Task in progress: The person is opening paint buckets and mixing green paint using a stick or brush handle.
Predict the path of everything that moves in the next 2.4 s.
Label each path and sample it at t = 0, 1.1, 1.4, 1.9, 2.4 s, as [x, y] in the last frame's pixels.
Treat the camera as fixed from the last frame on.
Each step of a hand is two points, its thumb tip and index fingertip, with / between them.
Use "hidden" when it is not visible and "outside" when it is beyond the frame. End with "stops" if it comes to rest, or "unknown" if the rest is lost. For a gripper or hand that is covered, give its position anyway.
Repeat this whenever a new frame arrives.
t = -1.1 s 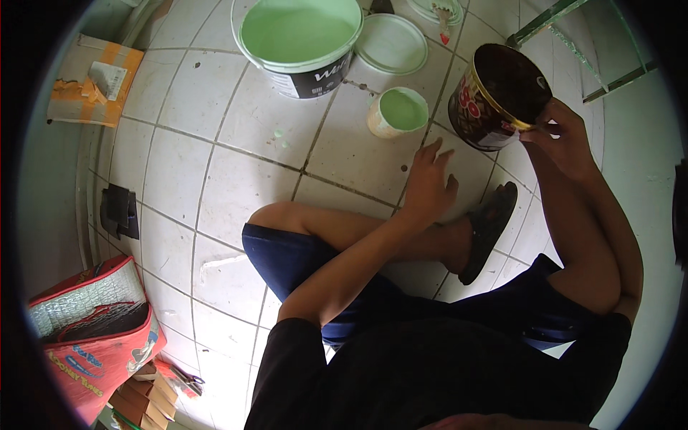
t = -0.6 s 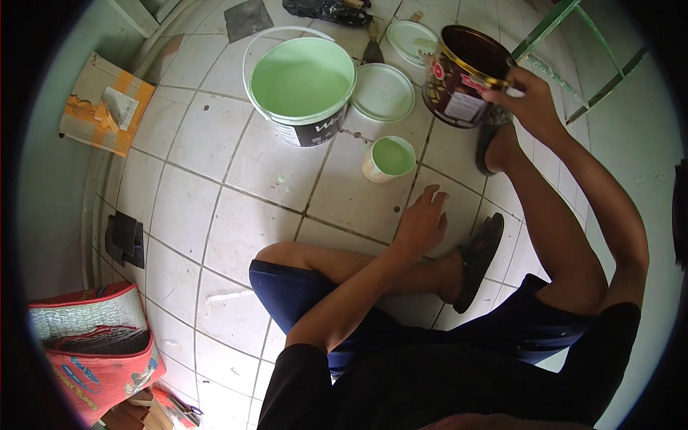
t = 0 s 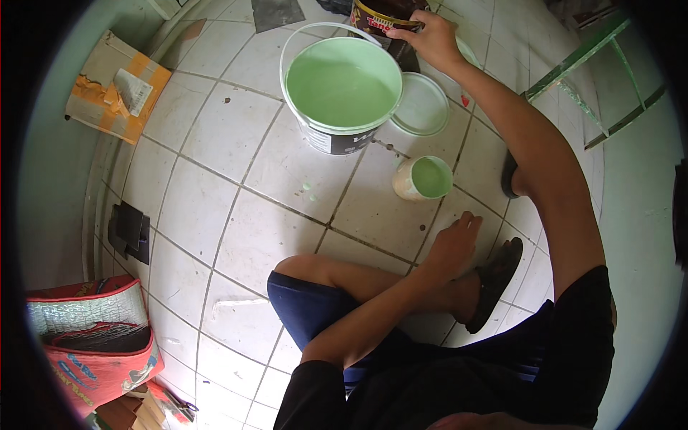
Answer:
left hand: [470, 240]/[477, 219] [412, 224]/[404, 211] [251, 270]/[227, 280] [313, 274]/[300, 271] [333, 273]/[315, 265]
right hand: [388, 33]/[405, 24] [540, 94]/[525, 69] [567, 141]/[563, 113] [577, 170]/[575, 151] [562, 196]/[563, 178]

